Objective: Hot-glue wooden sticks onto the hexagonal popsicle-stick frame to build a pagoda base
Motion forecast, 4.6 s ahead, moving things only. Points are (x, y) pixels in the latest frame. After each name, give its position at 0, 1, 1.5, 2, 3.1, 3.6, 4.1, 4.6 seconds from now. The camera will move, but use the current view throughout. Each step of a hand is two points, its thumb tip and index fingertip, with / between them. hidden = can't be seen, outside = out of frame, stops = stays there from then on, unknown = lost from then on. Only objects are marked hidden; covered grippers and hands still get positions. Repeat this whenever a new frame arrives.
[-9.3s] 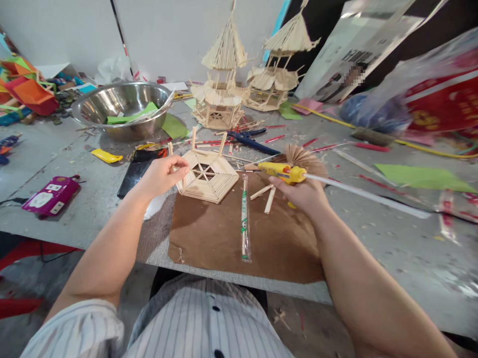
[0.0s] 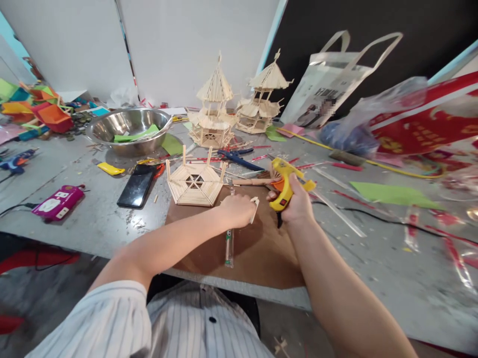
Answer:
yellow hot glue gun: (288, 179) (287, 177) (260, 188) (253, 194) (242, 201) (258, 189) (258, 190) (247, 195)
short wooden stick: (254, 210) (221, 189) (196, 188) (197, 193) (219, 212) (219, 197) (218, 194) (208, 197)
left hand: (249, 214)/(250, 211) (228, 191)/(224, 192) (195, 183)/(194, 186) (204, 192)/(201, 192) (214, 214)/(221, 210) (208, 203)/(203, 208) (213, 202)/(217, 199) (201, 185)/(203, 190)
right hand: (293, 170)/(280, 179) (289, 175)/(275, 181) (253, 192)/(250, 193) (244, 199)/(242, 198) (242, 208)/(232, 211) (257, 192)/(247, 196) (258, 195)/(245, 198) (246, 202)/(235, 204)

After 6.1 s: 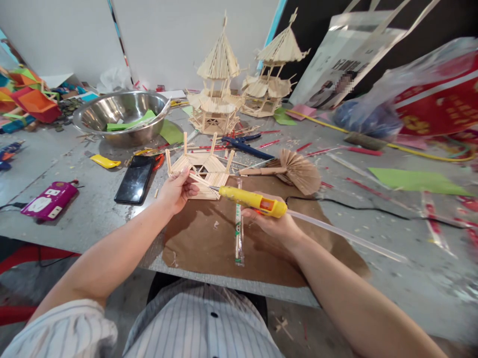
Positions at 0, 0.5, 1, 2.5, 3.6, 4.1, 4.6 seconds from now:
yellow hot glue gun: (255, 201) (256, 201) (257, 200) (255, 201) (247, 185) (212, 184) (209, 185)
short wooden stick: (202, 182) (202, 182) (202, 182) (201, 181) (175, 168) (171, 183) (173, 185)
left hand: (188, 169)/(193, 174) (187, 171)/(194, 174) (188, 170)/(194, 175) (188, 169)/(194, 174) (176, 159)/(175, 164) (172, 170)/(173, 170) (177, 174)/(176, 178)
right hand: (239, 211)/(243, 211) (240, 211)/(244, 211) (240, 210)/(246, 210) (239, 212)/(243, 212) (233, 194)/(236, 197) (202, 193)/(208, 198) (200, 195)/(203, 193)

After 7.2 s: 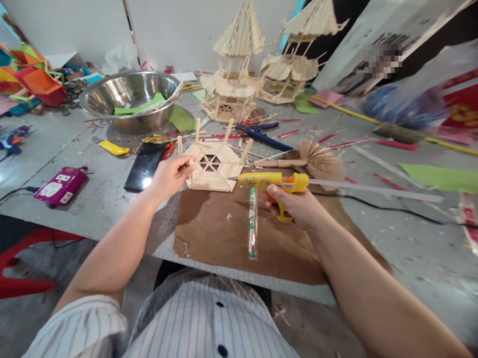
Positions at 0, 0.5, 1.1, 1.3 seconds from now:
left hand: (195, 168)/(198, 160) (195, 169)/(198, 163) (195, 170)/(197, 169) (194, 171)/(196, 172)

